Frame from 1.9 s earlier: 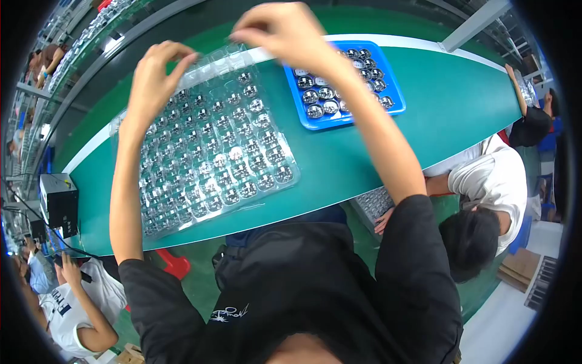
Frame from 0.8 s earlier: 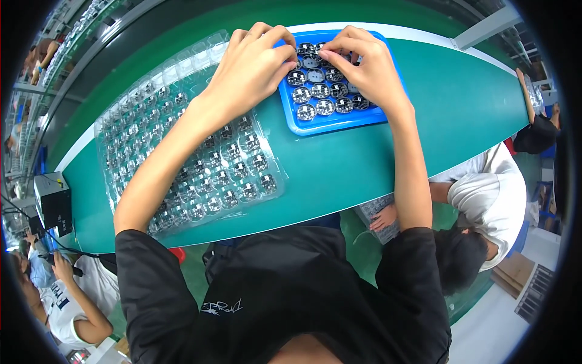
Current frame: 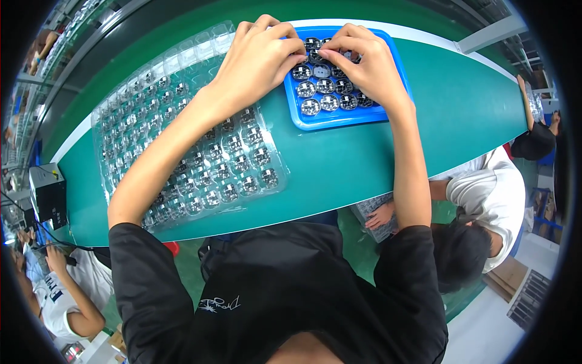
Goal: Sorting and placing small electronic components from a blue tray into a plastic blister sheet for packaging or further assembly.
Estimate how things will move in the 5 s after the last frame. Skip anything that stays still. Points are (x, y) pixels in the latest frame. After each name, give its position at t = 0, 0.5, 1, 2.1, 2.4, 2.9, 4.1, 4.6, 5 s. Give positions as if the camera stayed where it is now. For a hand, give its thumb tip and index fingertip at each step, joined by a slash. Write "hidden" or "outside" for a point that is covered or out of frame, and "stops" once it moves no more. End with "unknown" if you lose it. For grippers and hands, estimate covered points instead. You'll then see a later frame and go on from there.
left hand: (298, 58)/(298, 51) (298, 61)/(298, 52) (297, 60)/(297, 52) (298, 59)/(295, 55) (299, 59)/(298, 54) (300, 59)/(300, 51) (240, 51)/(235, 48) (194, 42)/(191, 35) (154, 92)/(155, 86)
right hand: (326, 53)/(327, 48) (324, 56)/(325, 51) (322, 55)/(322, 49) (322, 57)/(321, 50) (322, 56)/(320, 50) (322, 57)/(321, 51) (345, 55)/(344, 46) (340, 33)/(339, 27) (238, 78)/(240, 69)

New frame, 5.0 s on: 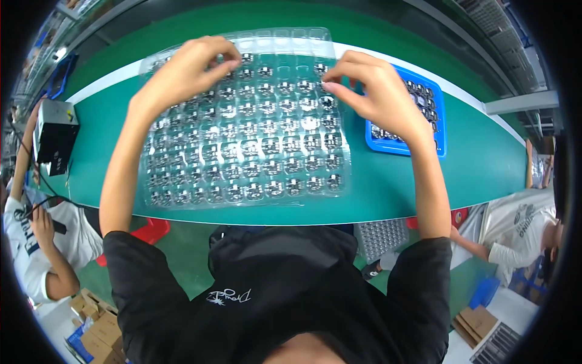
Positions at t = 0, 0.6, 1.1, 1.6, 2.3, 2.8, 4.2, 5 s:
small black circuit board: hidden (304, 33) (412, 87) (433, 90) (453, 95) (442, 89) (447, 89) (457, 98)
small black circuit board: hidden hidden (252, 34) (219, 49) (367, 80) (391, 104) (391, 103) (398, 100)
left hand: (235, 64)/(234, 59) (211, 61)/(211, 53) (249, 33)/(247, 31) (220, 52)/(218, 43) (362, 80)/(360, 70) (386, 101)/(386, 93) (389, 103)/(389, 97) (396, 96)/(397, 89)
right hand: (332, 86)/(333, 79) (311, 36)/(312, 30) (418, 87)/(416, 87) (263, 75)/(263, 68) (457, 100)/(455, 96) (444, 93)/(445, 90) (447, 93)/(447, 93) (461, 100)/(458, 96)

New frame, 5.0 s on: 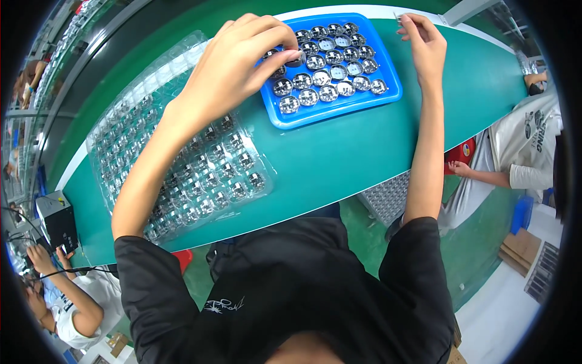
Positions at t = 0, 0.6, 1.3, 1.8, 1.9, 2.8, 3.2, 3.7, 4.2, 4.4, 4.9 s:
small black circuit board: (398, 18) (338, 139) (327, 152) (317, 170) (320, 170) (357, 147) (352, 144) (347, 142) (338, 136) (346, 73) (330, 43)
small black circuit board: (296, 57) (273, 119) (293, 135) (287, 157) (289, 159) (319, 128) (296, 61) (302, 64) (296, 65) stops
round silver housing: (296, 59) (280, 119) (300, 135) (295, 155) (296, 157) (322, 128) (297, 62) (302, 66) (296, 65) stops
left hand: (291, 55)/(289, 46) (248, 129)/(254, 117) (253, 155)/(249, 141) (267, 176)/(253, 166) (271, 181)/(256, 169) (296, 144)/(305, 128) (291, 63)/(291, 54) (304, 68)/(298, 62) (204, 67)/(201, 58) (177, 84)/(175, 80) (178, 84)/(177, 79)
right hand: (403, 19)/(400, 16) (341, 115)/(310, 100) (280, 161)/(287, 114) (270, 171)/(266, 122) (275, 172)/(270, 124) (313, 154)/(320, 95) (383, 136)/(377, 116) (340, 150)/(346, 134) (348, 145)/(348, 139) (361, 76)/(362, 70) (337, 41)/(338, 36)

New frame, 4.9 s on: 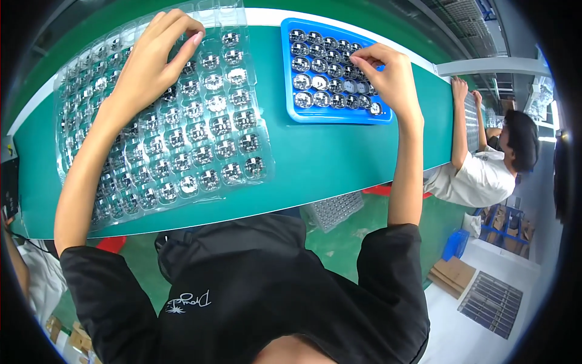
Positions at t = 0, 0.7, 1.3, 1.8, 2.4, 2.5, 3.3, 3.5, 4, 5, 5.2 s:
small black circuit board: (230, 39) (230, 39) (230, 39) (230, 39) (361, 37) (380, 66) (360, 59) (359, 60) (358, 61) hidden hidden
small black circuit board: hidden hidden hidden hidden hidden hidden (147, 47) (149, 41) (157, 23) (349, 85) (349, 84)
left hand: (196, 38)/(195, 32) (198, 38)/(197, 32) (194, 35)/(194, 29) (136, 50)/(136, 45) (144, 47)/(145, 41) (145, 45)/(144, 40) (144, 42)/(140, 41) unknown

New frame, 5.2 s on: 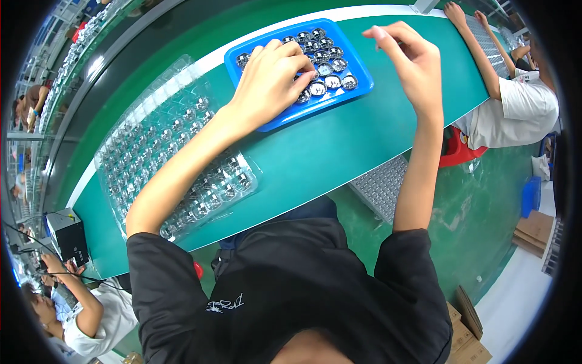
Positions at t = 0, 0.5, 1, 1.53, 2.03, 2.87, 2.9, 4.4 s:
small black circuit board: (314, 73) (314, 73) (314, 74) (315, 73) (311, 69) (304, 62) stops
left hand: (311, 78)/(307, 72) (312, 76)/(308, 72) (311, 75)/(309, 70) (310, 75)/(309, 68) (313, 75)/(309, 69) (310, 45)/(305, 38) (310, 45)/(305, 39) (301, 59)/(303, 48)
right hand: (374, 36)/(368, 37) (380, 60)/(372, 62) (374, 63)/(367, 66) (371, 64)/(368, 65) (370, 66)/(370, 67) (333, 41)/(330, 34) (330, 42)/(326, 36) (317, 70)/(314, 37)

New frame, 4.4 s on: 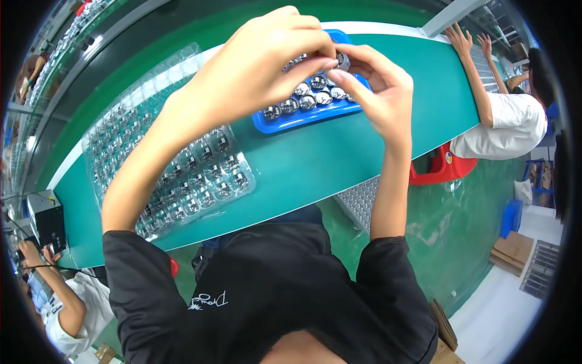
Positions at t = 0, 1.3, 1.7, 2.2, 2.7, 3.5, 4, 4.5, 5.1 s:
small black circuit board: (338, 62) (305, 126) (311, 102) (292, 117) (322, 68) (325, 55) (318, 53) hidden hidden
round silver housing: (342, 62) (308, 126) (313, 103) (294, 117) (324, 68) (325, 55) (318, 54) hidden hidden
small black circuit board: hidden hidden hidden hidden hidden hidden (136, 123) (136, 123) (228, 59)
left hand: (320, 65)/(324, 56) (284, 140)/(285, 125) (297, 122)/(300, 108) (291, 120)/(287, 131) (264, 116)/(267, 121) (143, 110)/(148, 111) (124, 98)/(129, 99) (109, 91)/(117, 91) (122, 101)/(126, 100)
right hand: (331, 79)/(333, 46) (298, 140)/(305, 102) (308, 120)/(314, 90) (301, 133)/(299, 107) (334, 83)/(330, 58) (332, 60)/(328, 46) (328, 54)/(326, 46) (149, 111)/(147, 101) (240, 57)/(243, 52)

